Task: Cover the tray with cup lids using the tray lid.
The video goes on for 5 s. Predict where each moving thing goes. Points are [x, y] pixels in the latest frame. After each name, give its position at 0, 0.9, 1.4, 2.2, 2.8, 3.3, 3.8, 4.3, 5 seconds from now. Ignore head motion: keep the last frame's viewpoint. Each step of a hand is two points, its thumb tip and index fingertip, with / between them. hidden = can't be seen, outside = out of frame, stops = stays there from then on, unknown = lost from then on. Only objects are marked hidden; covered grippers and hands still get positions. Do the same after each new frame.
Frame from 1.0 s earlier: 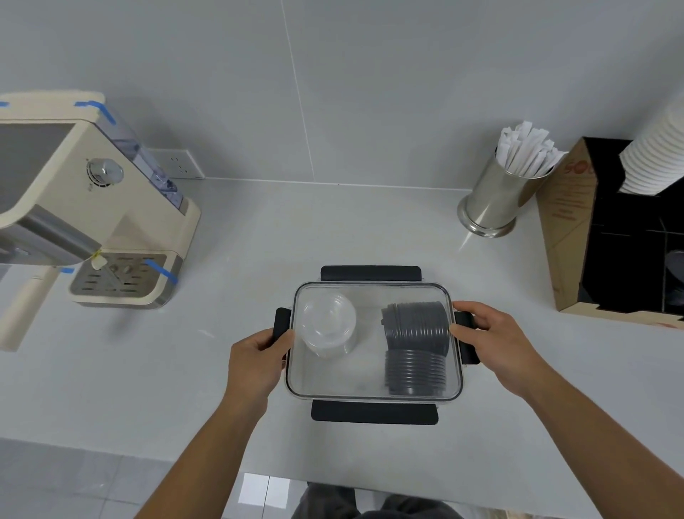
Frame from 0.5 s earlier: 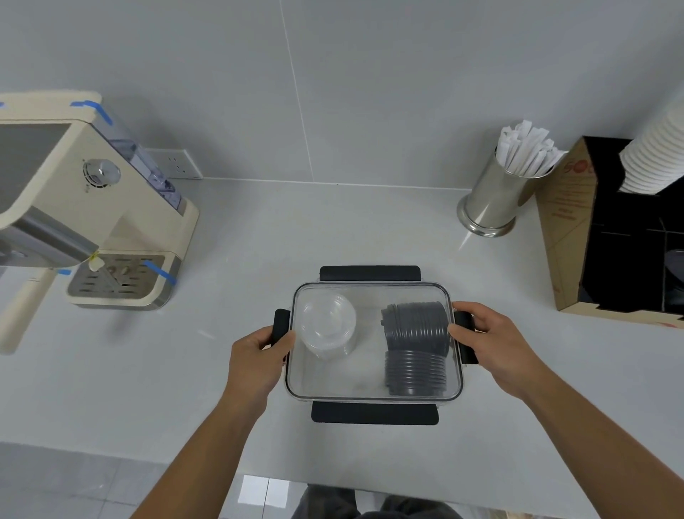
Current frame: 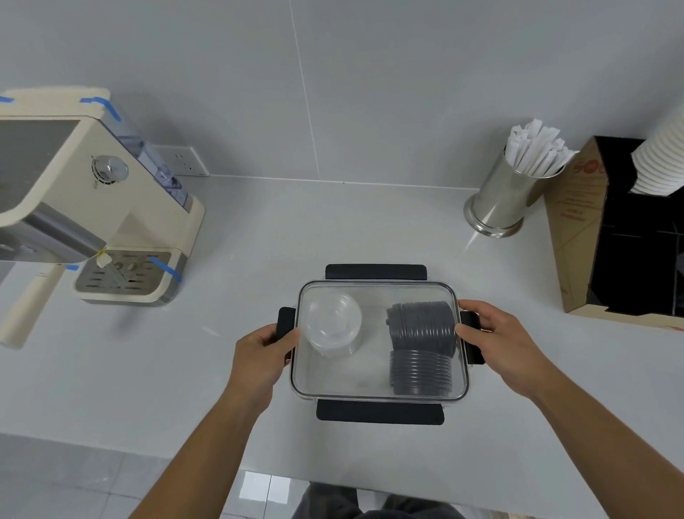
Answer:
left hand: [299, 332]/[302, 329] [298, 336]/[286, 318] [299, 338]/[305, 335] [298, 336]/[299, 327] [349, 409]/[345, 374] [347, 415]/[346, 376] [346, 409]/[345, 375] [339, 401]/[325, 358] [301, 336]/[302, 319]
right hand: [456, 327]/[449, 304] [456, 328]/[474, 310] [460, 330]/[453, 335] [455, 327]/[456, 310] [413, 288]/[405, 270] [404, 282]/[396, 277] [403, 281]/[394, 280] [423, 291]/[420, 272] [451, 319]/[449, 306]

